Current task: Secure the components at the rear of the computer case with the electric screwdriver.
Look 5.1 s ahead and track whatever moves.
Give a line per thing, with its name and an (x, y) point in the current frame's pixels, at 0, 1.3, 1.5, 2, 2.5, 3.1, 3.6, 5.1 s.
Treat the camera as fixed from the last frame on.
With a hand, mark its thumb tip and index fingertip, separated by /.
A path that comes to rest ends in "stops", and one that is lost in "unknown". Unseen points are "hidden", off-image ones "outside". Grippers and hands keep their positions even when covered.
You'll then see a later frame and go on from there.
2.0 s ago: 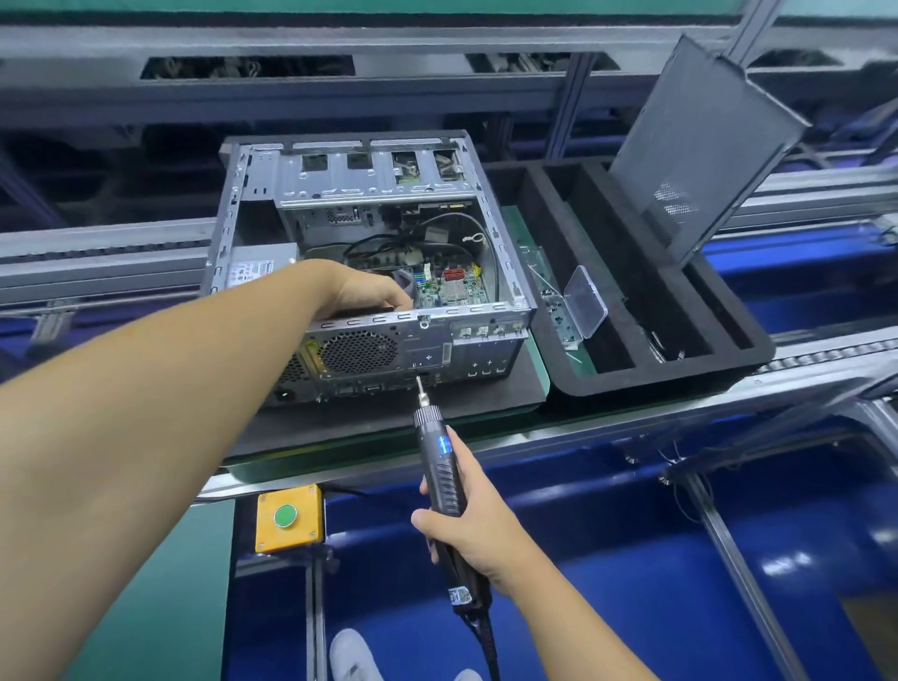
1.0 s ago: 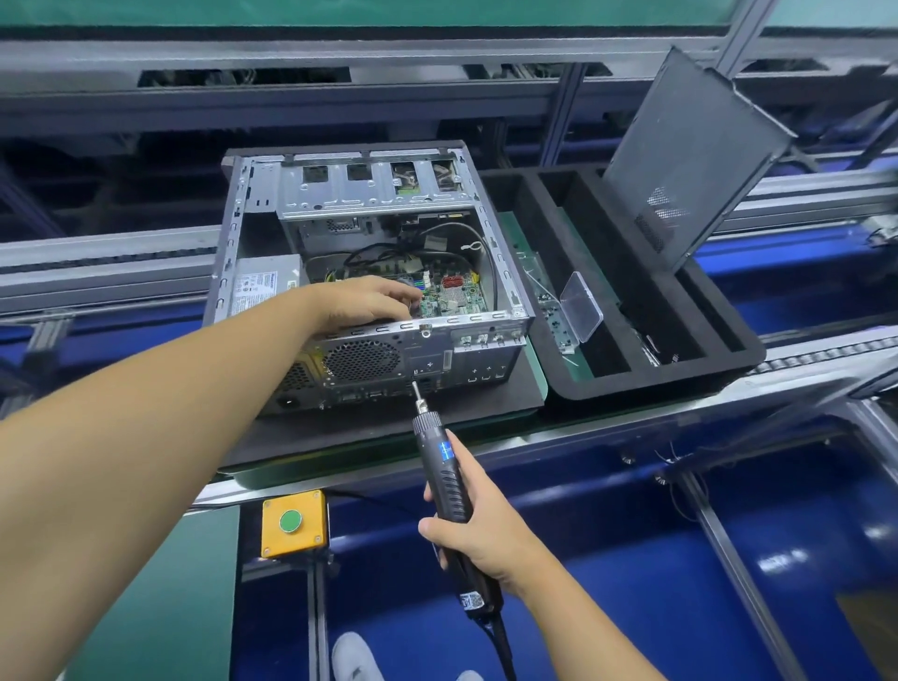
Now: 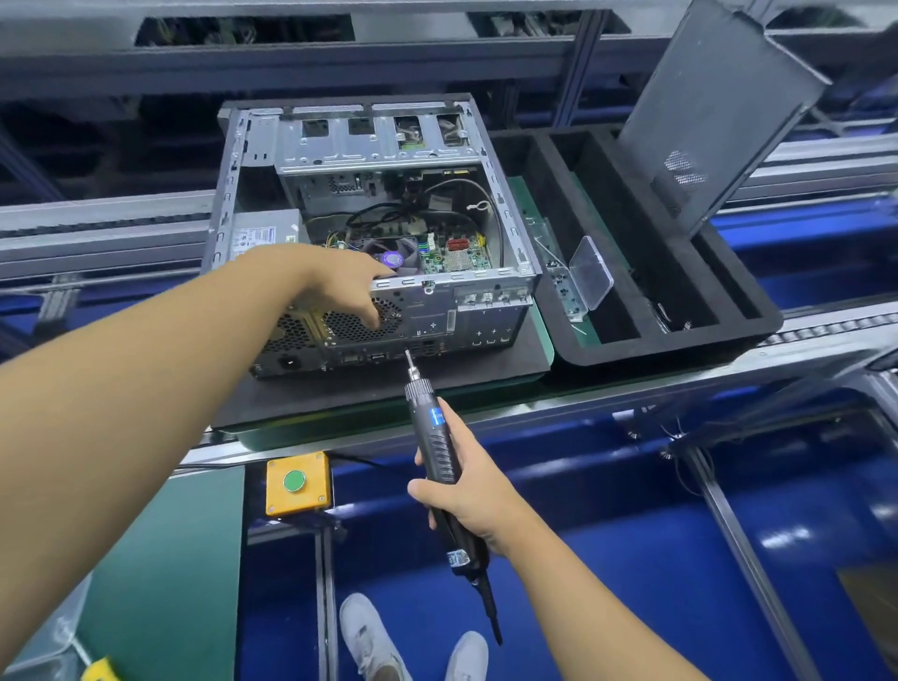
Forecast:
black electric screwdriver: (441, 466) (434, 458) (435, 457) (433, 456) (428, 451) stops
left hand: (377, 323)/(388, 276) (355, 317)/(350, 311) (356, 316)/(351, 307) (357, 317)/(354, 299) (356, 317)/(352, 300) (357, 318)/(354, 299) (365, 321)/(363, 312) unknown
right hand: (409, 486)/(430, 396) (399, 475)/(424, 387) (400, 474)/(425, 390) (395, 471)/(427, 388) (391, 465)/(425, 386) stops

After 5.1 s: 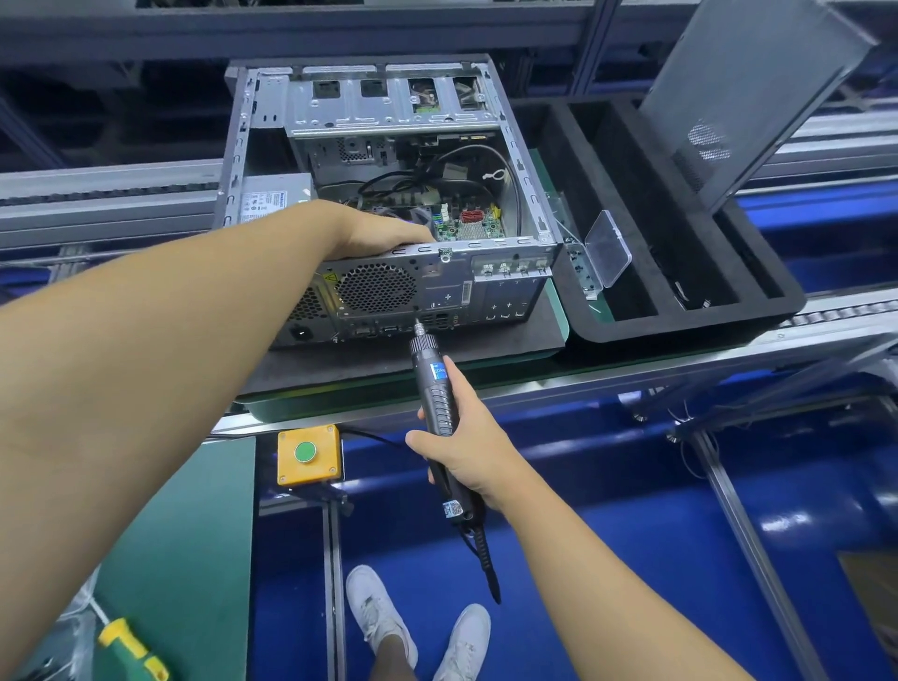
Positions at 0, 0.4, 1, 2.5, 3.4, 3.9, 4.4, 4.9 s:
black electric screwdriver: (443, 420) (444, 421) (446, 422) (443, 436) (420, 412) (389, 410) (401, 427) (440, 443)
right hand: (406, 436)/(440, 356) (407, 436)/(441, 357) (408, 436)/(444, 356) (410, 454)/(438, 369) (399, 419)/(421, 357) (409, 468)/(389, 427) (416, 503)/(381, 463) (395, 480)/(438, 422)

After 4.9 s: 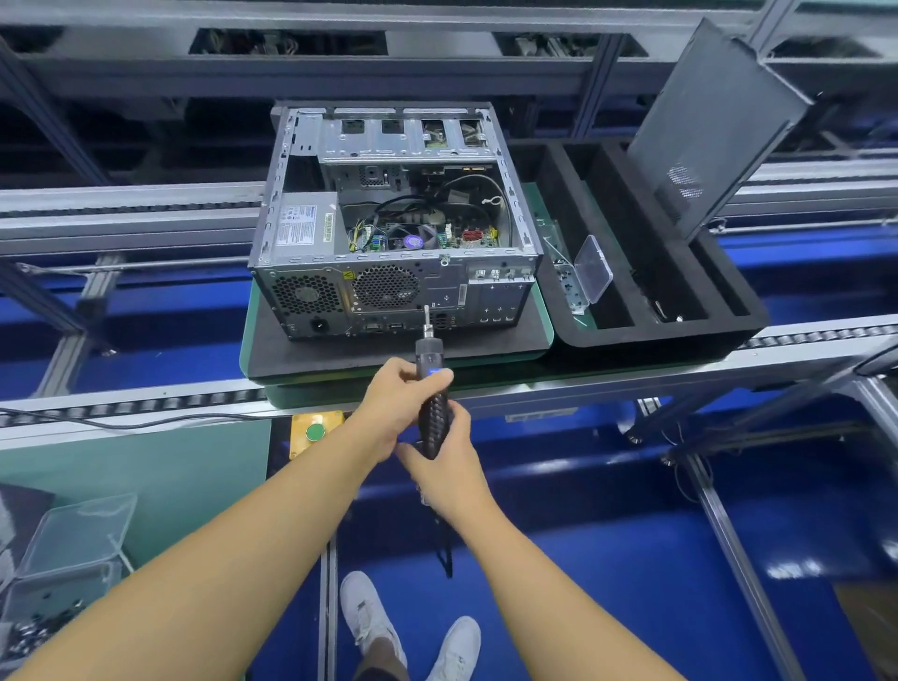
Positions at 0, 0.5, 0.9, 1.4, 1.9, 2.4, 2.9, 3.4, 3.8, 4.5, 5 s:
black electric screwdriver: (434, 418) (434, 414) (439, 406) (439, 404) (443, 404) (434, 401) (435, 400) (434, 402) (433, 402) (436, 406) (439, 413)
left hand: (449, 369)/(427, 378) (423, 264)/(406, 226) (405, 297)/(403, 248) (410, 296)/(403, 251) (410, 295)/(400, 251) (410, 296)/(394, 263) (409, 288)/(403, 253) (412, 291)/(410, 257) (417, 287)/(407, 284) (421, 312)/(415, 316) (427, 317)/(426, 319)
right hand: (393, 446)/(432, 402) (409, 427)/(422, 408) (413, 423)/(426, 398) (414, 419)/(426, 392) (418, 420)/(430, 396) (409, 408)/(416, 402) (407, 410)/(415, 397) (407, 410)/(416, 395) (408, 411)/(417, 398) (410, 415)/(422, 391) (413, 427)/(425, 396)

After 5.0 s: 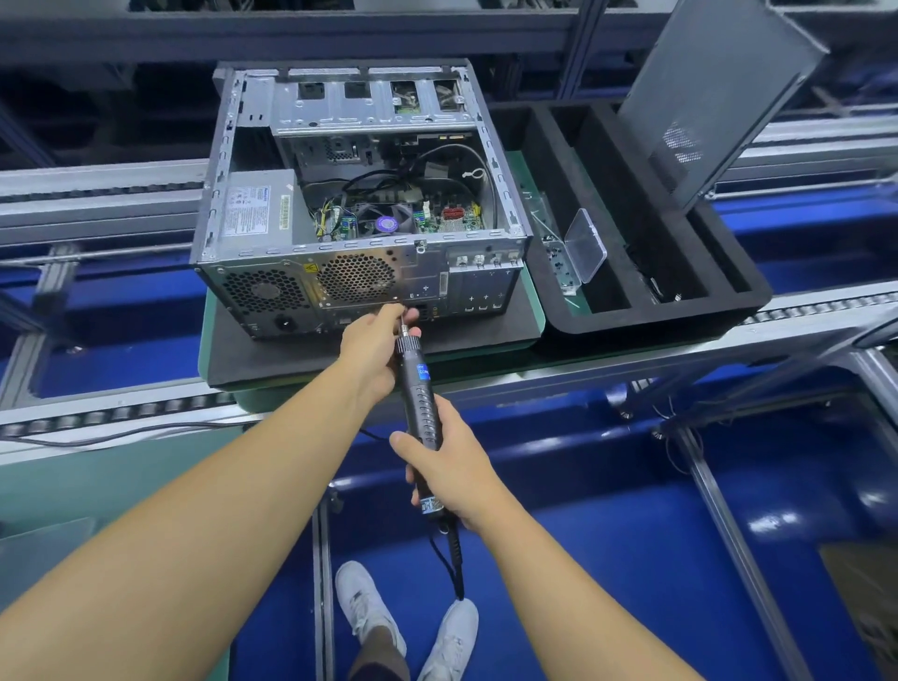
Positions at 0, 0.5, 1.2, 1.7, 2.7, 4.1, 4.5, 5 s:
black electric screwdriver: (422, 417) (426, 428) (400, 447) (393, 453) (413, 436) (432, 392) (433, 410) (425, 419)
left hand: (405, 310)/(405, 312) (399, 312)/(411, 312) (343, 315)/(349, 316) (340, 316)/(344, 319) (379, 322)/(390, 324) (417, 243)/(391, 260) (408, 250)/(395, 274) (372, 293)/(376, 261)
right hand: (393, 437)/(406, 399) (415, 463)/(412, 404) (433, 490)/(382, 468) (433, 514)/(372, 469) (393, 490)/(403, 449) (416, 436)/(416, 400) (416, 453)/(418, 422) (411, 462)/(413, 433)

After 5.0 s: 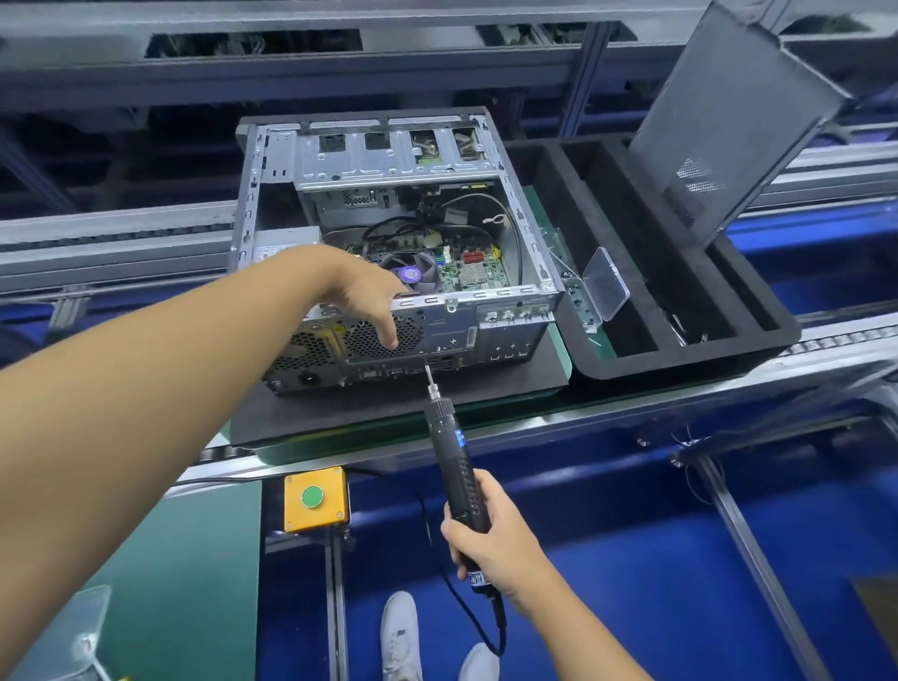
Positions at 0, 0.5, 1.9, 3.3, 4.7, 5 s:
left hand: (401, 350)/(401, 312) (427, 320)/(428, 316) (409, 341)/(398, 316) (382, 330)/(385, 317) (393, 341)/(389, 321) (393, 339)/(389, 325)
right hand: (446, 530)/(445, 497) (449, 536)/(449, 499) (444, 545)/(448, 513) (435, 518)/(438, 488) (425, 503)/(432, 484) (423, 501)/(431, 488)

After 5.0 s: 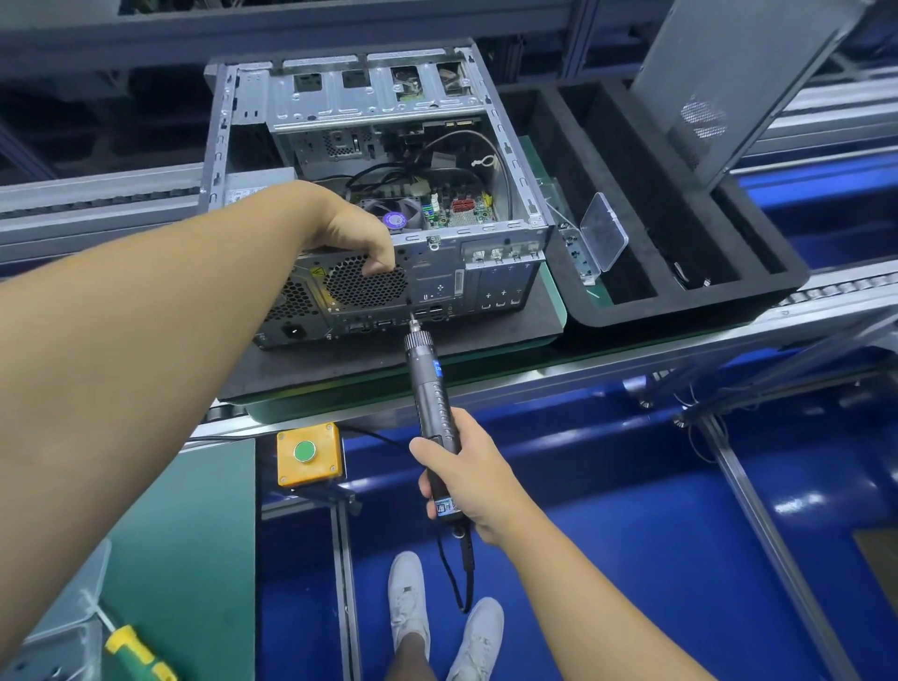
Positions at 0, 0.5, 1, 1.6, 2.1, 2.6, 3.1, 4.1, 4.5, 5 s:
black electric screwdriver: (436, 417) (436, 415) (443, 422) (567, 381) (676, 293) (674, 228) (674, 219) (646, 156) (592, 173) (508, 211)
left hand: (371, 278)/(366, 263) (372, 278)/(365, 260) (374, 275)/(365, 251) (487, 181)/(508, 183) (607, 192)/(611, 196) (574, 222)/(587, 226) (565, 256)/(574, 258) (589, 105)/(590, 106) (520, 69)/(531, 77) (406, 110)/(420, 137)
right hand: (410, 446)/(419, 434) (413, 439)/(425, 439) (424, 459)/(429, 439) (544, 413)/(554, 420) (646, 306)/(653, 301) (648, 234)/(655, 234) (655, 227)/(658, 228) (633, 183)/(648, 145) (586, 205)/(587, 181) (514, 262)/(514, 228)

